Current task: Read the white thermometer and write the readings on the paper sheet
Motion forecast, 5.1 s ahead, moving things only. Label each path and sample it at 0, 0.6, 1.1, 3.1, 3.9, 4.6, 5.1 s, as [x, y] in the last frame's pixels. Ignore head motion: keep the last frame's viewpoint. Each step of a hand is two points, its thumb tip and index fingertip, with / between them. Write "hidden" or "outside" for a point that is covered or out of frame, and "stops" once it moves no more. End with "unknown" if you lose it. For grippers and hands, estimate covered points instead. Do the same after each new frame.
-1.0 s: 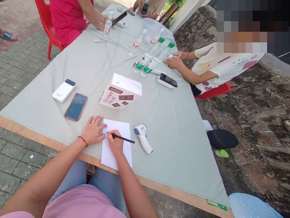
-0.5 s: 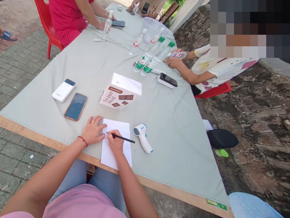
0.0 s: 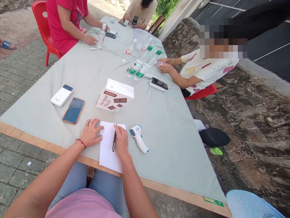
white infrared thermometer: [139, 138] [137, 136] [134, 138] [136, 136] [154, 145] [135, 138] [135, 138]
white and brown Super Meal box: [115, 96] [115, 96] [115, 96] [108, 110] [118, 96] stops
left hand: [101, 136]/[104, 129] [98, 131]/[100, 125] [107, 104]/[102, 94] [100, 116]/[95, 106] [100, 113]/[96, 104] [101, 141]/[101, 131] [103, 144]/[106, 134]
right hand: [117, 134]/[113, 126] [133, 140]/[134, 141] [130, 137]/[125, 142] [128, 137]/[121, 135] [155, 143]/[143, 145] [114, 133]/[116, 130] [118, 136]/[119, 131]

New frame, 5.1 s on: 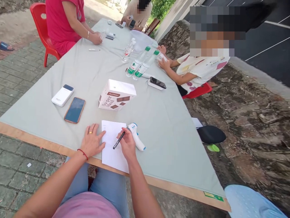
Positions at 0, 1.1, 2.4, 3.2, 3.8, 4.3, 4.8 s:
black pen: [120, 139] [120, 139] [120, 138] [120, 138] [120, 138] [113, 138] [112, 138]
left hand: [104, 143]/[107, 133] [103, 139]/[104, 131] [103, 139]/[104, 131] [103, 139]/[104, 131] [103, 139]/[104, 131] [101, 135]/[100, 124] [109, 103]/[101, 92]
right hand: [120, 134]/[120, 129] [108, 135]/[107, 137] [109, 135]/[108, 137] [109, 135]/[109, 137] [109, 135]/[109, 137] [117, 134]/[111, 125] [130, 136]/[130, 134]

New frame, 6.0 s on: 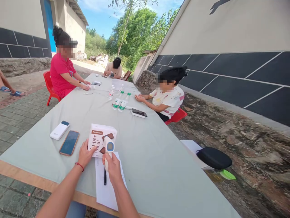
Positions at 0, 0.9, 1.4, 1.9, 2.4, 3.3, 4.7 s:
black pen: [105, 175] [105, 175] [105, 175] [105, 175] [105, 175] [116, 174] [112, 174]
white infrared thermometer: [109, 151] [114, 156] [142, 169] [132, 160] [125, 161] [128, 168] [128, 168]
white and brown Super Meal box: [101, 140] [102, 141] [105, 125] [106, 128] stops
left hand: [96, 146]/[92, 140] [95, 146]/[91, 138] [99, 130]/[96, 125] [95, 153]/[92, 141] [100, 173]/[99, 156] [99, 170]/[100, 159] [98, 169]/[100, 159]
right hand: [105, 152]/[105, 159] [111, 156]/[109, 163] [135, 172]/[129, 179] [126, 167]/[126, 162] [121, 165]/[123, 162] [109, 165]/[105, 161] [104, 170]/[103, 173]

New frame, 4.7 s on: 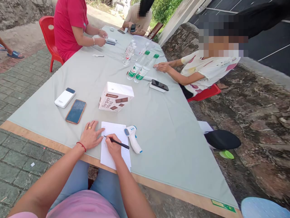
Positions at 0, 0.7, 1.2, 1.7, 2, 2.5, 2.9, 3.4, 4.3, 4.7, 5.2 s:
black pen: [117, 142] [117, 142] [118, 142] [116, 145] [114, 139] [108, 136] stops
white infrared thermometer: [133, 138] [133, 138] [133, 138] [133, 138] [133, 138] [130, 130] [130, 134] [134, 131] [117, 119] [118, 117] [118, 116]
white and brown Super Meal box: [116, 97] [116, 97] [116, 97] [116, 97] [116, 97] [116, 97] [116, 97] [114, 96] [109, 109] stops
right hand: [108, 138]/[107, 141] [108, 138]/[107, 140] [109, 138]/[108, 140] [115, 136]/[112, 133] [116, 135]/[113, 126] [125, 136]/[125, 128] [127, 139]/[132, 136] [128, 132]/[126, 130] [111, 119]/[110, 124] [111, 118]/[110, 121] [112, 118]/[110, 119]

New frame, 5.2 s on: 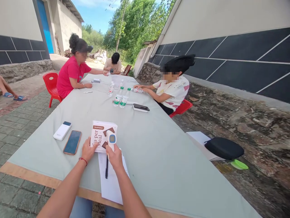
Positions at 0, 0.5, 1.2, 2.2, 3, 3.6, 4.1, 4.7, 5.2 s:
black pen: [107, 167] [107, 167] [107, 167] [113, 163] [117, 170] stops
white infrared thermometer: [111, 143] [119, 153] [133, 154] [133, 160] stops
white and brown Super Meal box: [103, 137] [103, 134] [110, 126] stops
left hand: [97, 142]/[94, 138] [96, 137]/[94, 134] [98, 142]/[94, 132] [103, 170]/[104, 158] [102, 167]/[104, 158] stops
right hand: [107, 145]/[106, 147] [114, 155]/[113, 158] [128, 162]/[129, 153] [113, 161]/[108, 154] [108, 167]/[108, 169] stops

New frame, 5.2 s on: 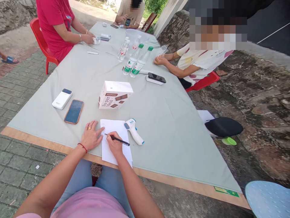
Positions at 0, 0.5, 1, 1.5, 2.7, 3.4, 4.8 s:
black pen: [117, 139] [118, 142] [110, 137] stops
white infrared thermometer: [134, 131] [134, 131] [131, 127] [135, 125] [116, 116] [121, 120] [133, 129]
white and brown Super Meal box: [115, 96] [115, 96] [115, 96] [114, 92] [106, 109] [106, 110] [112, 97]
left hand: [102, 135]/[104, 128] [102, 135]/[104, 128] [100, 128]/[99, 118] [106, 101]/[102, 94] [97, 114]/[96, 111] [97, 114]/[96, 111] [99, 133]/[99, 122]
right hand: [108, 136]/[108, 137] [113, 133]/[110, 130] [127, 130]/[132, 126] [131, 127]/[127, 130] [112, 118]/[109, 123] [115, 122]/[112, 127] [130, 134]/[133, 130]

